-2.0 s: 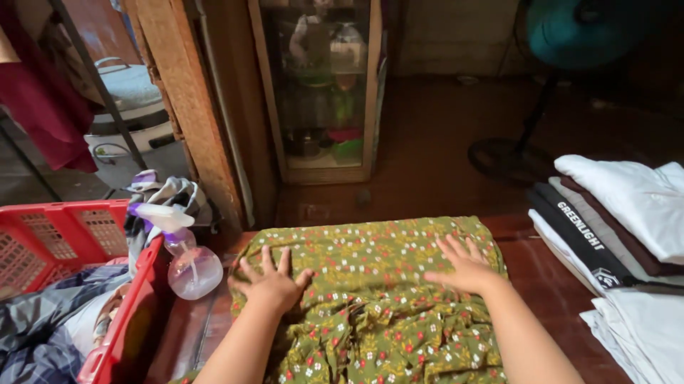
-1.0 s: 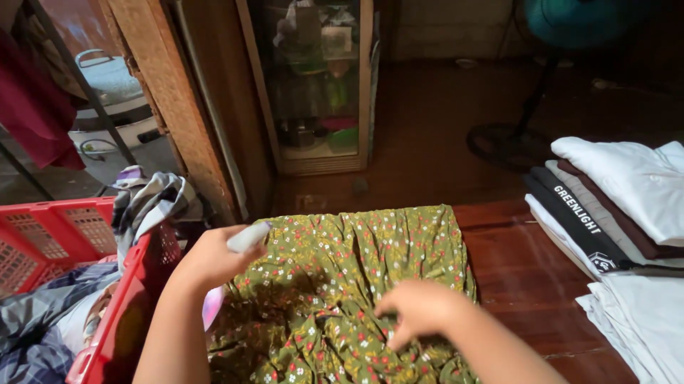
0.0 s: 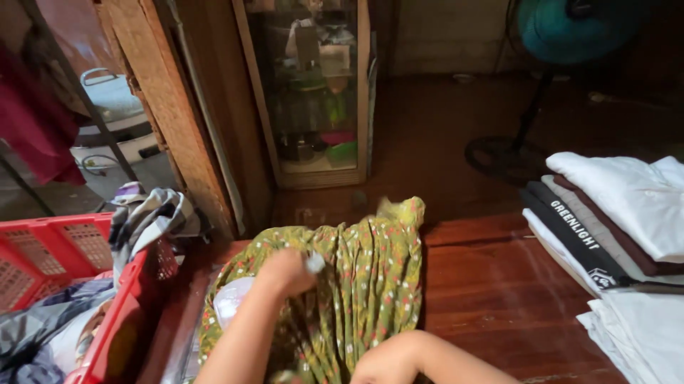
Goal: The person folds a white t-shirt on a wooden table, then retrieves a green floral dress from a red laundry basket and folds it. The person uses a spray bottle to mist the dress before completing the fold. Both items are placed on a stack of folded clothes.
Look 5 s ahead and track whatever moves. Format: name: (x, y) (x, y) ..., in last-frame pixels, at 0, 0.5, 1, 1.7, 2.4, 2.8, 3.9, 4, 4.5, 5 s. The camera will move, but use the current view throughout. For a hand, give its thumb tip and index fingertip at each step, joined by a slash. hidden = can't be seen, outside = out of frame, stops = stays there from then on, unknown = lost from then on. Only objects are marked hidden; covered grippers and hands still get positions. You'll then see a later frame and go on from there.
green floral dress: (331, 304) (352, 312) (350, 312) (354, 310) (338, 321) (332, 324) (336, 318) (338, 316) (361, 305) (355, 309)
clear spray bottle with purple and white nozzle: (254, 290) (282, 334) (209, 278) (329, 257) (184, 259) (157, 265) stops
left hand: (307, 276)/(304, 267) (319, 332)/(337, 310) (260, 273)/(266, 250) (378, 231)/(366, 231) (235, 214)/(215, 216) (177, 230)/(105, 206) (276, 353)/(249, 301) (272, 375)/(244, 305) (235, 334)/(246, 302) (220, 375)/(242, 374)
right hand: outside (397, 279)/(394, 285) (421, 272)/(427, 246) (445, 257)/(466, 219) (384, 303)/(368, 267) (382, 284)/(372, 267) (406, 315)/(390, 274) (421, 368)/(383, 313) (473, 298)/(419, 286) (509, 368)/(475, 360)

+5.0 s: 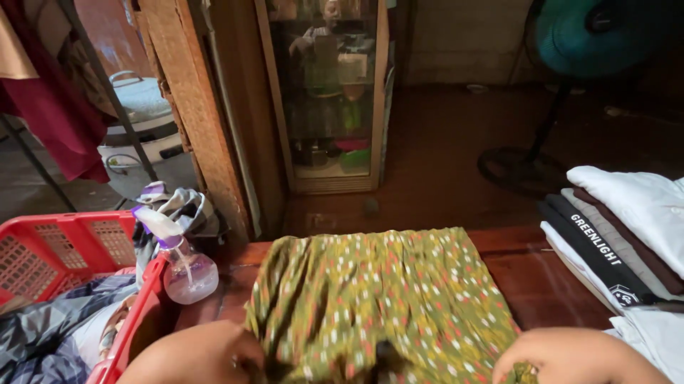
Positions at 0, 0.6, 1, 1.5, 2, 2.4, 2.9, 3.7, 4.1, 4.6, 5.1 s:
green floral dress: (374, 315) (381, 276) (391, 293) (394, 298) (398, 296) (396, 297) (367, 291) (375, 297) (374, 297) (396, 310) (396, 319)
left hand: (244, 372)/(264, 373) (253, 265)/(250, 261) (261, 319)/(248, 326) (255, 336)/(246, 328) (204, 289)/(212, 259) (366, 285)/(365, 268) (499, 350)/(528, 340) outside (452, 283)/(453, 268) (343, 282)/(330, 261) (253, 254)/(252, 249)
right hand: (528, 380)/(492, 371) (494, 277)/(485, 271) (534, 312)/(532, 307) (411, 275)/(404, 256) (341, 308)/(330, 278) (382, 272)/(377, 272) (495, 274)/(482, 261) (489, 280)/(476, 260) (489, 280)/(480, 257) (492, 323)/(489, 277) (486, 242)/(493, 239)

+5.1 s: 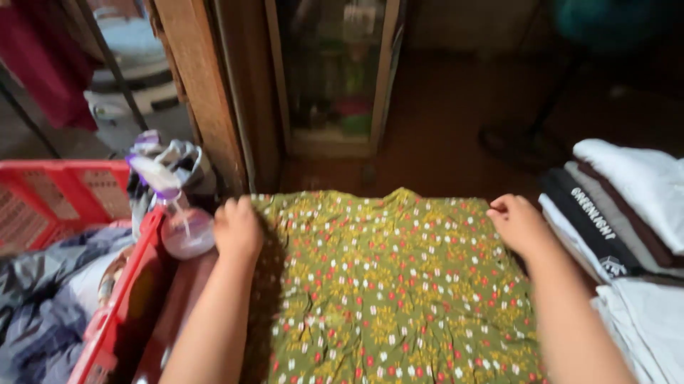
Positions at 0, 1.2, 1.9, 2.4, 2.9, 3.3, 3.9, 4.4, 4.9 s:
green floral dress: (390, 288) (378, 296) (377, 296) (379, 294) (379, 288) (377, 286) (369, 283) (372, 285) (370, 294)
left hand: (252, 219)/(250, 214) (244, 222)/(233, 203) (302, 237)/(304, 213) (261, 210)/(251, 212) (251, 219)/(258, 218) (239, 214)/(228, 205) (302, 212)/(313, 207) (342, 234)/(336, 210) (353, 256)/(348, 224)
right hand: (484, 219)/(491, 216) (516, 225)/(522, 223) (451, 222)/(441, 213) (475, 228)/(495, 222) (480, 225)/(474, 202) (487, 225)/(478, 198) (433, 221)/(431, 203) (398, 234)/(398, 209) (390, 243)/(386, 214)

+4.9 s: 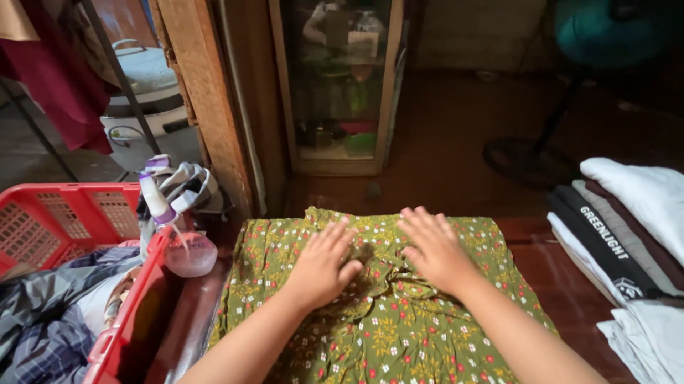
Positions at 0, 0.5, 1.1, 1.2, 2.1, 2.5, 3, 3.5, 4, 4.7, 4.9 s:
green floral dress: (379, 304) (385, 310) (389, 306) (391, 299) (374, 290) (408, 301) (401, 297) (397, 284) (418, 297) (422, 299) (408, 297)
left hand: (362, 265)/(357, 232) (337, 280)/(330, 249) (282, 273)/(250, 280) (288, 290)/(273, 277) (331, 213)/(318, 184) (411, 229)/(415, 222) (372, 275)/(370, 243) (378, 214)/(388, 184) (406, 223)/(402, 223) (413, 236)/(417, 220) (384, 229)/(383, 215)
right hand: (400, 252)/(395, 222) (381, 299)/(370, 267) (367, 271)/(365, 243) (362, 282)/(361, 253) (447, 210)/(410, 225) (446, 226)/(428, 231) (413, 229)/(396, 236) (408, 254)/(408, 252) (458, 252)/(455, 250) (452, 250)/(454, 223) (443, 273)/(446, 256)

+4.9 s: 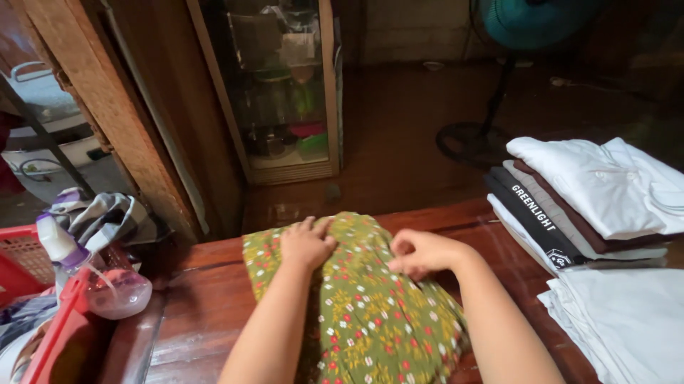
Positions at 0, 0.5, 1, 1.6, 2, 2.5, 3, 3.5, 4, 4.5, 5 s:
green floral dress: (361, 301) (330, 302) (366, 298) (362, 319) (357, 317) (369, 305) (370, 304) (368, 302) (358, 306) (353, 314) (341, 307)
left hand: (330, 236)/(329, 221) (286, 233)/(279, 222) (317, 295)/(289, 272) (243, 287)/(232, 260) (171, 304)/(174, 302) (197, 259)/(188, 259) (218, 248)/(219, 237) (192, 258)/(202, 244) (232, 294)/(224, 285) (247, 312)/(228, 278) (272, 337)/(264, 288)
right hand: (390, 272)/(393, 253) (411, 268)/(424, 270) (445, 266)/(447, 252) (481, 242)/(475, 221) (475, 227)/(471, 221) (493, 225)/(495, 224) (489, 223)/(494, 213) (481, 230)/(468, 227) (370, 281)/(373, 251) (360, 289)/(356, 253) (452, 243)/(455, 228)

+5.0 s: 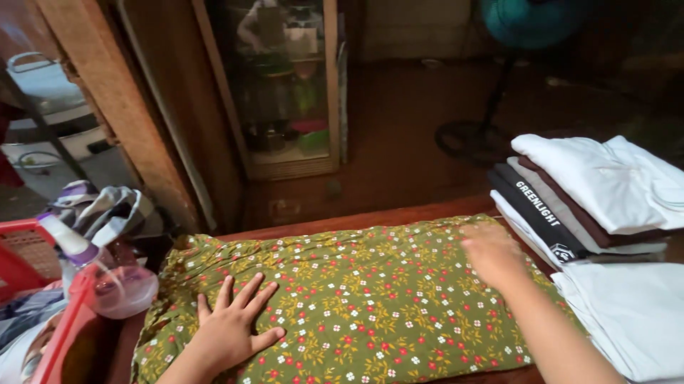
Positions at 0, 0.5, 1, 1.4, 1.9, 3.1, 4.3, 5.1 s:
green floral dress: (353, 304) (356, 304) (348, 305) (313, 312) (299, 310) (289, 309) (337, 296) (402, 253)
left hand: (285, 332)/(276, 283) (328, 321)/(324, 269) (394, 283)/(403, 270) (325, 281)/(330, 262) (297, 243)/(293, 233) (298, 243)/(282, 228) (303, 268)/(277, 253) (343, 298)/(335, 265)
right hand: (463, 242)/(466, 228) (511, 268)/(508, 224) (460, 245)/(455, 198) (381, 228)/(373, 214) (380, 231)/(380, 226) (323, 365)/(305, 289) (345, 302)/(343, 253) (383, 256)/(421, 229)

